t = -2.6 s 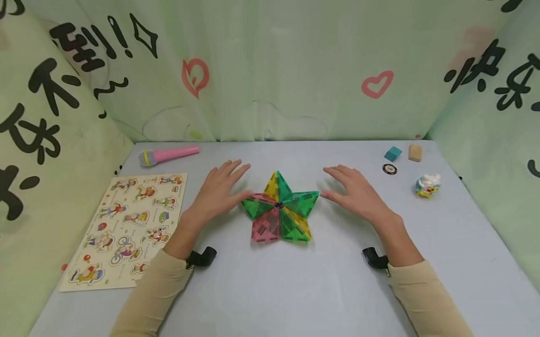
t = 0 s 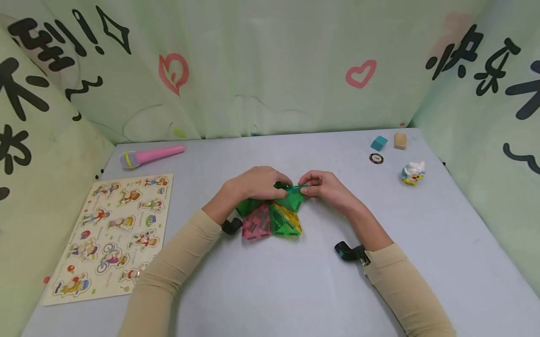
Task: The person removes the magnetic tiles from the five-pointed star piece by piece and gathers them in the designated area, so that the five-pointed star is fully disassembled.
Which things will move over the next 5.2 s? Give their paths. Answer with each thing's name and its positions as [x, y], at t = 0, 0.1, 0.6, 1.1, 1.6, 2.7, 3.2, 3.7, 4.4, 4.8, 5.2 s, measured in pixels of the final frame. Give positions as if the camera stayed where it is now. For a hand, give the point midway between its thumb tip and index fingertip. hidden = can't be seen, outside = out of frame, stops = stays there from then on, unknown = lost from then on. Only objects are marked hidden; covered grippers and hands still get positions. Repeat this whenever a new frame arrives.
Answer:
green triangular tile: [292, 199] [292, 200] [294, 198] [317, 185] [336, 172] stops
teal-green triangular tile: [294, 188] [294, 188] [294, 188] [294, 188] [294, 188] [294, 188] [290, 187] [286, 186] [291, 182] [299, 173] [325, 150]
left hand: [296, 189] [296, 188] [295, 188] [293, 188] [293, 189] [293, 188] [292, 187] [291, 191] [288, 191] stops
right hand: [306, 187] [307, 187] [312, 187] [333, 175] [356, 166] [313, 179] [302, 181] [302, 180] [309, 176] [320, 168] [343, 149]

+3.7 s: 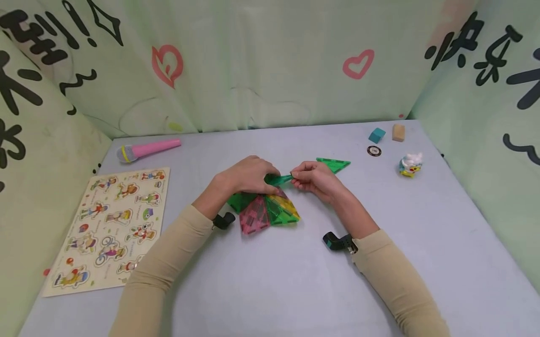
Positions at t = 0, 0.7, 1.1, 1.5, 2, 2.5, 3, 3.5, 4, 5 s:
teal-green triangular tile: [281, 180] [286, 176] [295, 167] [321, 143] [325, 143] stops
left hand: [288, 184] [285, 185] [286, 189] [282, 187] [281, 188] stops
right hand: [299, 173] [306, 170] [316, 162] [341, 142] [347, 146] [312, 163] [284, 183] [285, 181] stops

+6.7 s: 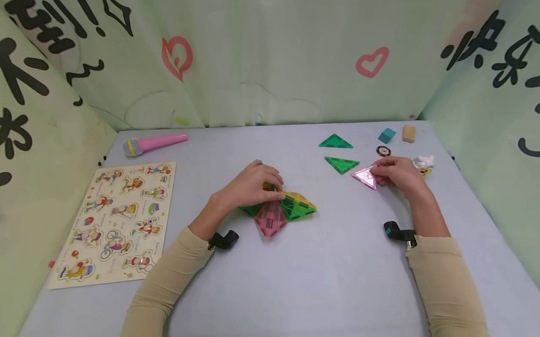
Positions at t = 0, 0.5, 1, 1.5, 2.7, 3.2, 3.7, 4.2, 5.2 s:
yellow triangular tile: [300, 198] [300, 198] [299, 199] [301, 195] [299, 197] [313, 176] [303, 140] stops
right hand: [374, 167] [352, 169] [310, 193] [310, 189] [311, 192] [326, 174] [314, 142] [316, 140] [311, 190]

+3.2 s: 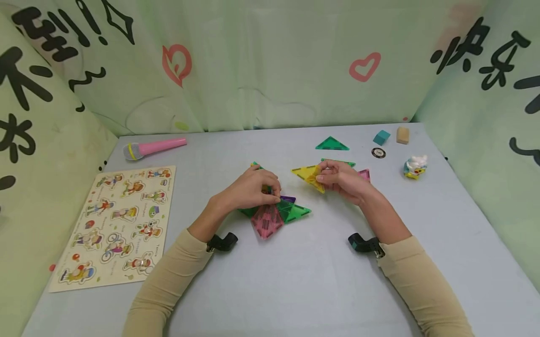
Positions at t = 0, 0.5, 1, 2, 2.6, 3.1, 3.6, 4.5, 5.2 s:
yellow triangular tile: [310, 176] [299, 142] stops
green triangular tile: [292, 213] [292, 213] [292, 213] [292, 213] [290, 212] [290, 212] [289, 212] [294, 164] [271, 143]
right hand: [322, 175] [311, 144] [313, 143] [308, 191] [306, 211] [306, 211] [306, 210] [309, 169] [286, 145]

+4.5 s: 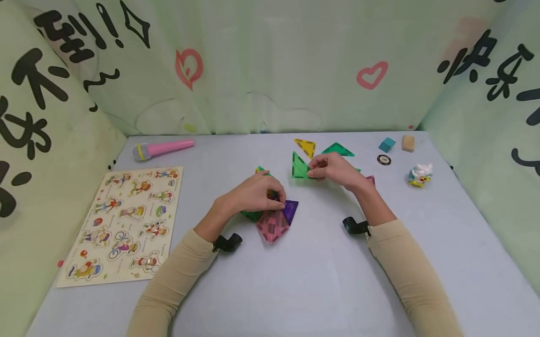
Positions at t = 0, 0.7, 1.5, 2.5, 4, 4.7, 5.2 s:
magnetic tile star assembly: [267, 211] [267, 211] [267, 211] [266, 210] [262, 211] [257, 206] [254, 204]
green triangular tile: [300, 168] [277, 147] stops
purple triangular tile: [289, 211] [289, 211] [289, 211] [291, 211] [301, 168] stops
pink triangular tile: [279, 226] [279, 226] [279, 226] [279, 226] [279, 226] [280, 217] [282, 206]
pink triangular tile: [266, 225] [266, 225] [266, 225] [266, 225] [266, 225] [270, 216] [269, 210]
left hand: [290, 206] [288, 205] [289, 202] [289, 204] [287, 210] [283, 201] [280, 195]
right hand: [314, 173] [292, 150] [301, 192] [303, 204] [310, 181] [295, 210] [294, 197]

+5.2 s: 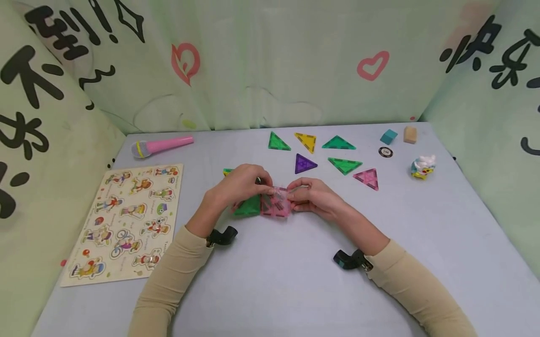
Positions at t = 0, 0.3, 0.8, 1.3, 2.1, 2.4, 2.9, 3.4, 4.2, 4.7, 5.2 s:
pink triangular tile: [283, 202] [280, 201] [282, 201] [290, 193] [330, 185] stops
pink triangular tile: [270, 206] [269, 206] [270, 206] [270, 205] [271, 207] [270, 206] [271, 204] [274, 202] [253, 149] [250, 143] [247, 144]
left hand: [281, 191] [280, 192] [276, 194] [275, 197] [275, 196] [275, 196] [274, 194] [276, 192] [251, 148] [248, 145] [264, 176]
right hand: [294, 193] [295, 193] [294, 193] [303, 188] [342, 178] [313, 186] [282, 196] stops

